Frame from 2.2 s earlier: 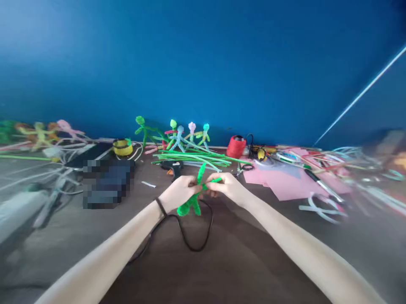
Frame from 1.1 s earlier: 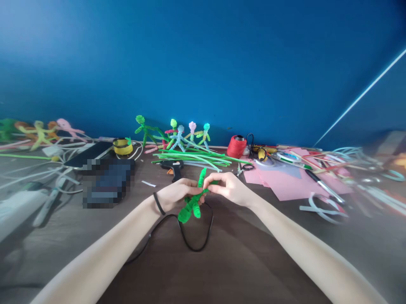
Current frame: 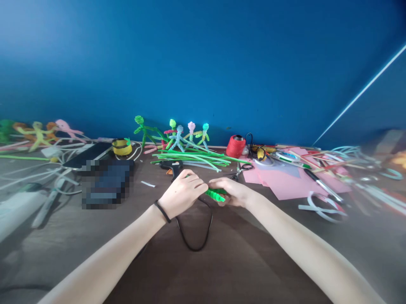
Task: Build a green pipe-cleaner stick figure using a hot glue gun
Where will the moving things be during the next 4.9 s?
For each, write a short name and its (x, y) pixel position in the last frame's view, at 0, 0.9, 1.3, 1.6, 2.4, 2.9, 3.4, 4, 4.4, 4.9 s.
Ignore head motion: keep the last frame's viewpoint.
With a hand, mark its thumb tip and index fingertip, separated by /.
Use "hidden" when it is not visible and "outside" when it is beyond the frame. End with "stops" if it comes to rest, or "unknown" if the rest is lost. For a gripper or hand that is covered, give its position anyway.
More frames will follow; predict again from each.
green pipe-cleaner stick figure: (212, 194) (206, 187) (204, 188) (201, 188) (197, 189) (196, 191) (194, 171) (193, 179) (199, 172) (200, 174)
left hand: (203, 188)/(204, 192) (201, 190)/(201, 195) (202, 191)/(199, 200) (201, 190)/(200, 200) (198, 193)/(202, 194) (198, 190)/(201, 184) (190, 171)/(185, 167) (189, 166)/(189, 164) (203, 180)/(199, 178) (201, 179)/(197, 182)
right hand: (206, 186)/(214, 188) (206, 195)/(210, 194) (204, 196)/(201, 199) (203, 196)/(201, 198) (203, 196)/(199, 195) (207, 181)/(204, 181) (205, 180)/(202, 180) (199, 191)/(198, 188) (200, 187)/(203, 185) (203, 186)/(204, 180)

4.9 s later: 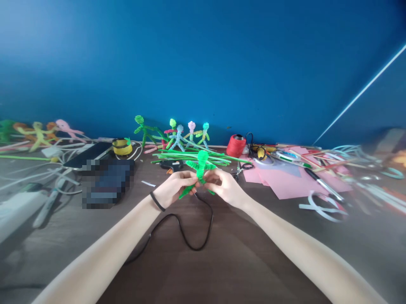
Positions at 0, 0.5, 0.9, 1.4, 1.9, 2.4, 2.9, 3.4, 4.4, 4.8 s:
green pipe-cleaner stick figure: (200, 173) (200, 176) (199, 178) (200, 178) (199, 177) (200, 177) (202, 175) (200, 173) (216, 142) (217, 131)
left hand: (201, 179)/(198, 181) (203, 179)/(201, 181) (190, 169)/(197, 179) (188, 169)/(192, 179) (190, 175)/(198, 177) (202, 183)/(198, 172) (200, 181)/(201, 175) (200, 186)/(201, 175) (201, 185)/(204, 184) (196, 185)/(202, 186)
right hand: (204, 186)/(204, 179) (202, 188)/(202, 167) (201, 189)/(199, 170) (201, 189)/(199, 172) (202, 187)/(200, 173) (206, 178)/(201, 173) (206, 179)/(204, 169) (202, 185)/(203, 173) (216, 153)/(216, 149) (219, 139)/(217, 136)

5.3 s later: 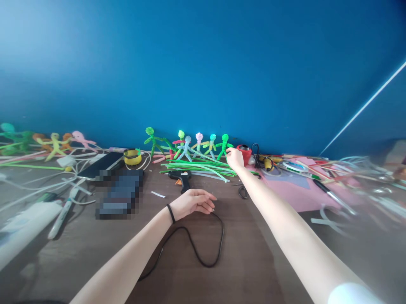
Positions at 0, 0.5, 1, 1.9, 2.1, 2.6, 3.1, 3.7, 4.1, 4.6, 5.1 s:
left hand: (211, 198)/(215, 200) (213, 197)/(215, 202) (216, 204)/(219, 206) stops
right hand: (228, 155)/(224, 152) (233, 159)/(227, 154) (220, 182)/(214, 182) (213, 169)/(209, 164) (209, 169)/(207, 164) (213, 167)/(208, 158) (213, 167)/(206, 163) (211, 167)/(205, 165) (208, 168)/(205, 168) (211, 170)/(206, 161) (210, 170)/(204, 167)

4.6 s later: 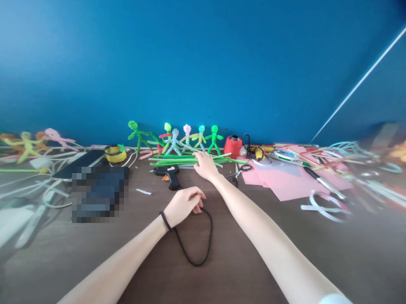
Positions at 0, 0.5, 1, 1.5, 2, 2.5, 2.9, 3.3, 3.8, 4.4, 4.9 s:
green pipe cleaner with bent tip: hidden hidden hidden hidden (186, 135) (191, 130) (166, 147) (138, 165) (120, 160) (126, 154) (137, 157)
bunch of green pipe cleaners: (187, 160) (187, 160) (187, 160) (187, 160) (187, 160) (192, 132) (178, 143) (155, 160) (146, 158) (146, 159) (148, 161)
right hand: (198, 163)/(192, 155) (196, 164)/(191, 161) (197, 164)/(191, 160) (197, 164)/(191, 159) (198, 163)/(193, 145) (201, 158)/(200, 140) (195, 161)/(185, 146) (181, 170)/(164, 160) (184, 165)/(175, 159) (177, 170)/(173, 167) (177, 171)/(177, 178)

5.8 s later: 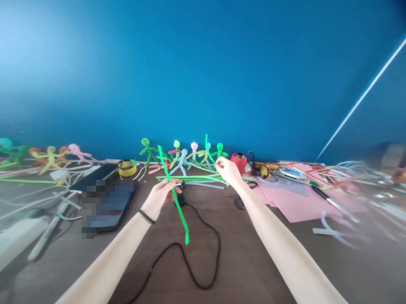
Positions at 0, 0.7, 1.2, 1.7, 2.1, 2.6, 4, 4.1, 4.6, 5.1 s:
green pipe cleaner with bent tip: (174, 193) (171, 195) (171, 195) (170, 193) (171, 192) (171, 192) (170, 184) (172, 185) hidden hidden
bunch of green pipe cleaners: (211, 158) (196, 177) (197, 177) (196, 176) (198, 176) (198, 176) (217, 146) (209, 148) (192, 174) (201, 162)
right hand: (216, 166)/(214, 166) (211, 177)/(208, 174) (210, 177)/(208, 179) (211, 177)/(207, 179) (210, 180)/(208, 180) (211, 179)/(208, 177) (222, 157)/(218, 152) (213, 158)/(209, 157) (199, 177)/(199, 180) (205, 168)/(205, 176)

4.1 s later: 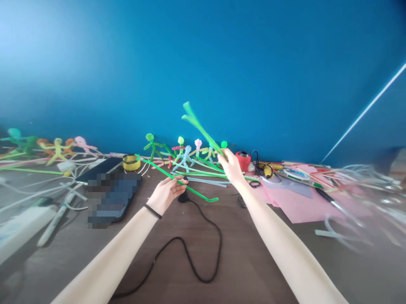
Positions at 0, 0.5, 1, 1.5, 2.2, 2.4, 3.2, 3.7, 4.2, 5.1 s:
bunch of green pipe cleaners: (214, 144) (196, 171) (205, 158) (188, 178) (189, 180) (189, 181) (189, 183) (190, 185) stops
left hand: (179, 180)/(181, 178) (183, 180)/(185, 177) (184, 182)/(187, 178) (180, 170)/(181, 169) (175, 167)/(176, 167) (176, 168)/(177, 165) (178, 170)/(179, 170) (178, 171)/(175, 172) (181, 172)/(179, 172) (179, 175)/(182, 176)
right hand: (219, 155)/(214, 154) (203, 173)/(202, 176) (209, 165)/(209, 173) (191, 189)/(195, 200) (195, 196)/(198, 205) (197, 197)/(199, 206) (199, 200)/(199, 207) (200, 202)/(198, 207) (194, 193)/(194, 201) (197, 189)/(189, 185)

